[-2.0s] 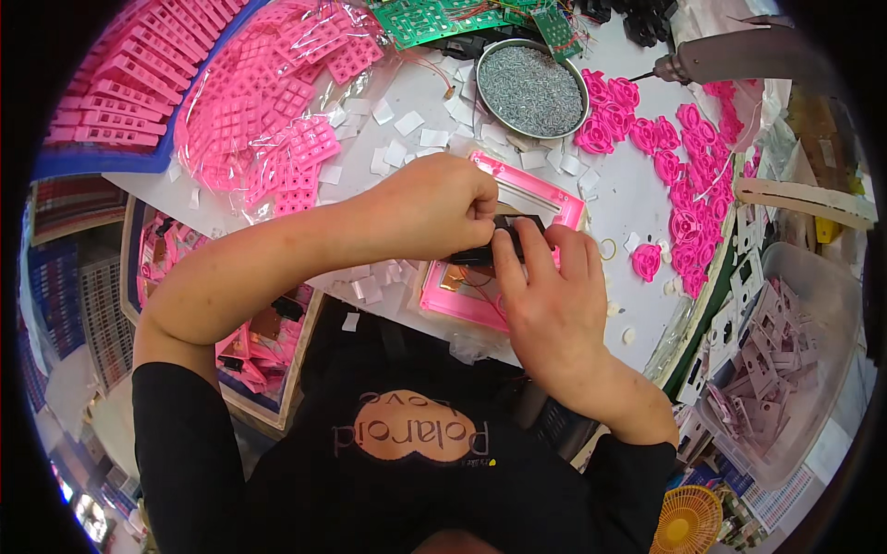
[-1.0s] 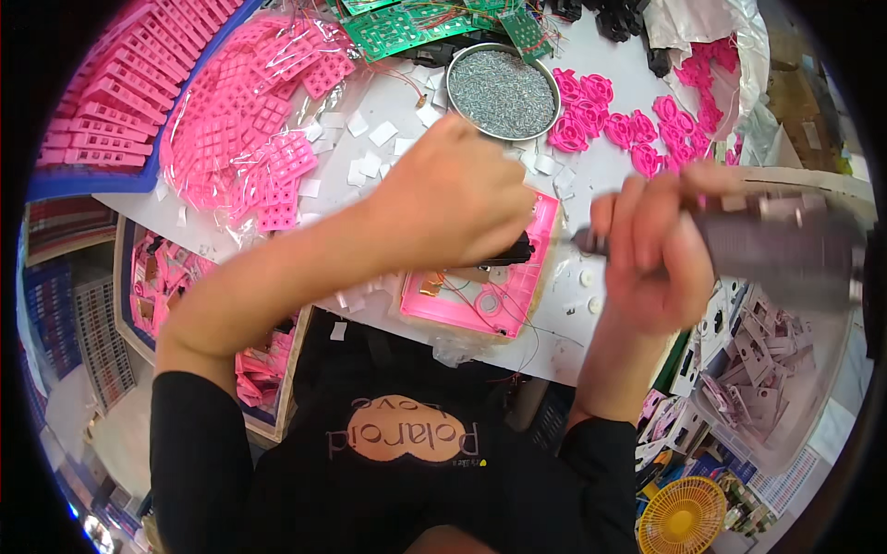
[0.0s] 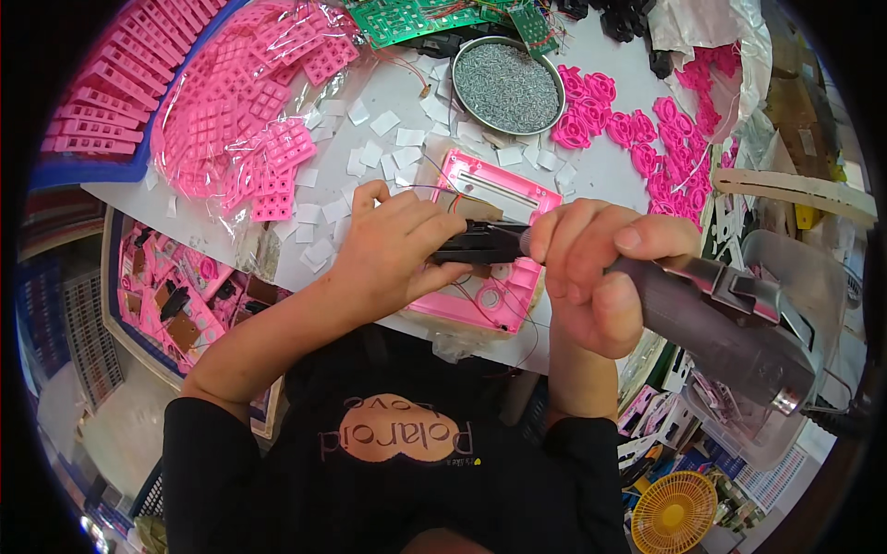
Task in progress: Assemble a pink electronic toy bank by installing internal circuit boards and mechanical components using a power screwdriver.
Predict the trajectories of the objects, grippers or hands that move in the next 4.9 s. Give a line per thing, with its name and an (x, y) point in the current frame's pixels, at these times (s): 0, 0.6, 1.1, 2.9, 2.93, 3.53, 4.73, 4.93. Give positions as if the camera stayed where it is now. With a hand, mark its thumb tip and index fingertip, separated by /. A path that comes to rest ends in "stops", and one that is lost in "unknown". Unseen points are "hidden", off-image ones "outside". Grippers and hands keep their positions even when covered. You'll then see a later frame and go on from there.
gray power screwdriver: (686, 312) (653, 323) (783, 182) (720, 167) (719, 171) (738, 256) (728, 272) (703, 198)
black plastic mechanism: (478, 244) (461, 250) (486, 242) (512, 188) (512, 188) (512, 188) (533, 198) (524, 194)
left hand: (455, 276)/(459, 229) (454, 276)/(458, 235) (458, 271)/(467, 221) (501, 95)/(488, 85) (500, 95)/(486, 85) (508, 219)/(507, 195) (517, 217)/(520, 186) (484, 207)/(507, 182)
right hand: (593, 297)/(633, 238) (480, 274)/(525, 241) (506, 280)/(501, 198) (652, 134)/(650, 94) (652, 138)/(652, 100) (701, 238)/(706, 177) (649, 208)/(673, 181) (626, 153)/(640, 138)

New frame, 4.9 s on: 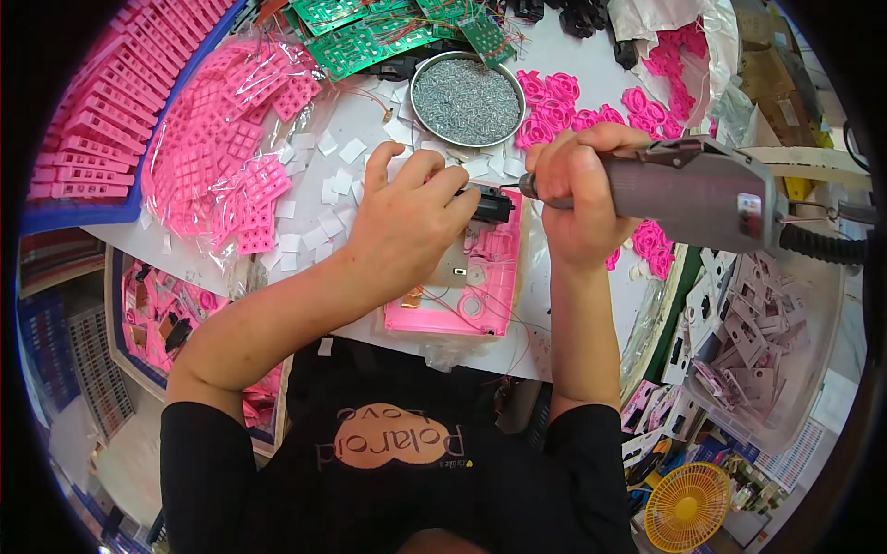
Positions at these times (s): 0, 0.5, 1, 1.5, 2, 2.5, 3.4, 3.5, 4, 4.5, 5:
gray power screwdriver: (665, 186) (672, 216) (684, 205) (641, 184) (626, 74) (740, 156) stops
black plastic mechanism: (486, 206) (486, 207) (498, 206) (491, 207) (444, 193) hidden hidden hidden hidden hidden hidden
pink bank panel with circuit board: (457, 263) (457, 263) (457, 263) (457, 263) (447, 256) (326, 281) (193, 316) (193, 316) (197, 322) hidden hidden
pink plastic knob: (606, 252) (606, 252) (606, 252) (606, 252) (606, 252) (584, 261) (474, 274) stops
left hand: (454, 222)/(472, 195) (490, 211)/(494, 181) (496, 201)/(505, 171) (465, 227)/(480, 200) (416, 221)/(429, 190) (243, 362)/(232, 327) (439, 347)/(452, 309) (430, 356)/(442, 326) (257, 337)/(239, 296) (184, 299)/(168, 274) (252, 356)/(243, 323)
right hand: (573, 153)/(589, 135) (585, 173)/(598, 150) (597, 163)/(609, 144) (534, 154)/(556, 146) (599, 169)/(605, 120) (602, 252)/(601, 246) (495, 261)/(493, 249) (502, 262)/(499, 247) (541, 270)/(537, 263) (544, 283)/(539, 276) (543, 289)/(536, 283)

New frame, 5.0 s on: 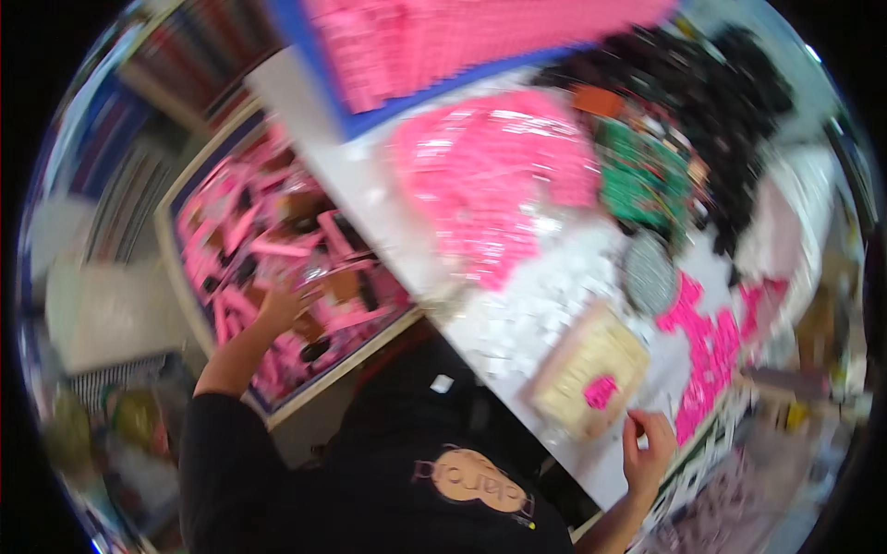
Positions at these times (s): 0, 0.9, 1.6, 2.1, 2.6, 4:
pink bank front panel: hidden hidden outside outside (660, 355) (603, 376)
left hand: (303, 327)/(317, 294) (551, 411)/(582, 393) (573, 8)/outside outside (589, 426)/(625, 407) (592, 350)/(605, 282)
right hand: (634, 418)/(635, 413) (651, 392)/(687, 371) (588, 402)/(600, 393) (596, 401)/(610, 389) (622, 410)/(640, 366) (682, 483)/(688, 480)

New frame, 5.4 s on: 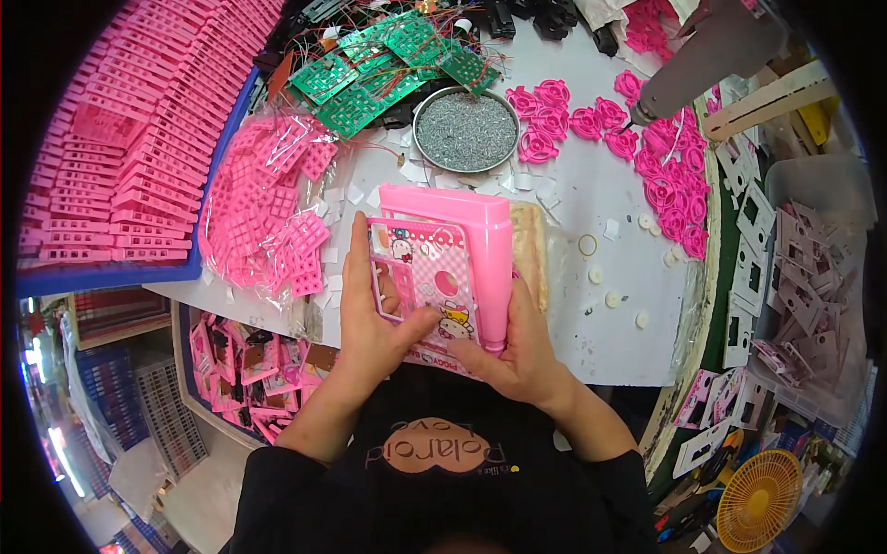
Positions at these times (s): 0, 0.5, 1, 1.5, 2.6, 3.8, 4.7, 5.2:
pink bank front panel: (455, 263) (441, 272) (446, 284) (434, 287) (442, 255) (420, 254) (489, 304) (476, 286)
Hello Kitty printed faceplate: (423, 288) (415, 292) (426, 305) (424, 307) (420, 268) (418, 276) hidden hidden
left hand: (435, 313)/(359, 225) (432, 308)/(351, 222) (430, 322)/(371, 233) (367, 248)/(373, 235) (370, 263)/(381, 241) (319, 229)/(362, 216) (411, 301)/(444, 280) (423, 291)/(450, 266)
right hand: (448, 344)/(477, 290) (448, 348)/(469, 269) (458, 360)/(461, 274) (469, 358)/(461, 283) (470, 375)/(474, 273) (490, 341)/(488, 292) (539, 284)/(523, 252) (516, 284)/(520, 226)

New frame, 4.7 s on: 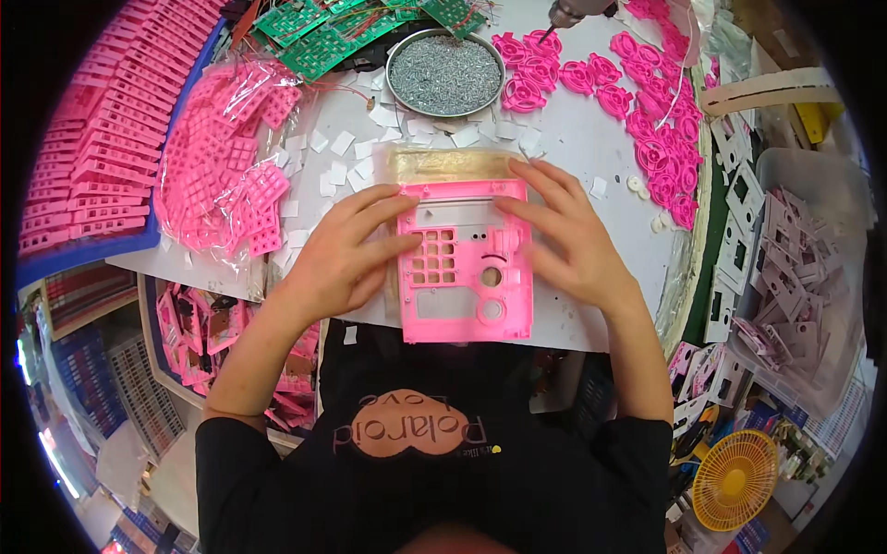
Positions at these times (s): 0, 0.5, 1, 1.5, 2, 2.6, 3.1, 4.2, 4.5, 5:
gray power screwdriver: (582, 7) (582, 7) (582, 7) (582, 7) (582, 7) (582, 7) outside (678, 355) (676, 348) (641, 260)
pink bank front panel: (464, 260) (450, 240) (455, 228) stops
left hand: (379, 256)/(415, 233) (391, 245)/(423, 217) (436, 294)/(459, 268) (446, 292)/(454, 268) (455, 296)/(462, 278) (434, 92)/(429, 84) (452, 82)/(447, 75) (464, 318)/(464, 305) (466, 319)/(464, 305) (426, 270)/(425, 250)
right hand: (521, 241)/(504, 205) (495, 240)/(503, 176) (542, 200)/(543, 170) (569, 241)/(575, 222) (499, 268)/(503, 255) (493, 232)/(501, 218) (629, 17)/outside (594, 409)/(648, 328) (590, 401)/(648, 321) (518, 256)/(541, 203)

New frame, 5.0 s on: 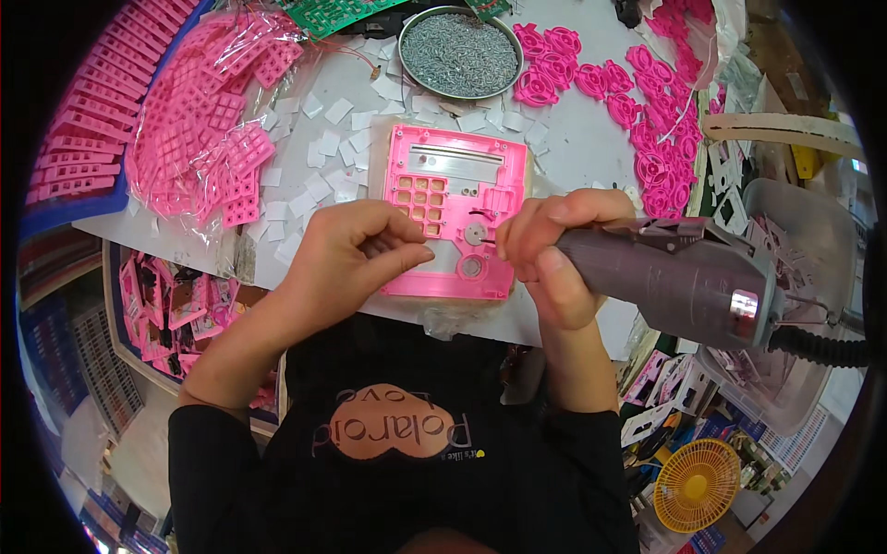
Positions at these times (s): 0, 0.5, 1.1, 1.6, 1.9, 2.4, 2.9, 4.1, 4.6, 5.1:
gray power screwdriver: (651, 274) (615, 274) (686, 332) (709, 299) (746, 209) (718, 6) stops
pink button keypad: (247, 148) (247, 148) (247, 148) (251, 142) (253, 139) (416, 269) (412, 202) (430, 221) hidden hidden
brown-backed circuit board with wires: hidden hidden hidden hidden hidden hidden hidden hidden (326, 155) (264, 213)
left hand: (416, 258)/(417, 236) (459, 258)/(448, 253) (460, 277)/(458, 268) (290, 170)/(284, 150) (255, 156)/(249, 137) (384, 306)/(383, 272) (326, 277)/(324, 254) unknown
right hand: (529, 256)/(561, 205) (487, 241)/(514, 218) (582, 341)/(610, 269) (634, 285)/(655, 227) (685, 191)/(705, 131) (436, 263)/(428, 232) (425, 212)/(424, 162) (402, 304)/(408, 219) (361, 195)/(387, 158) (376, 246)/(356, 216)

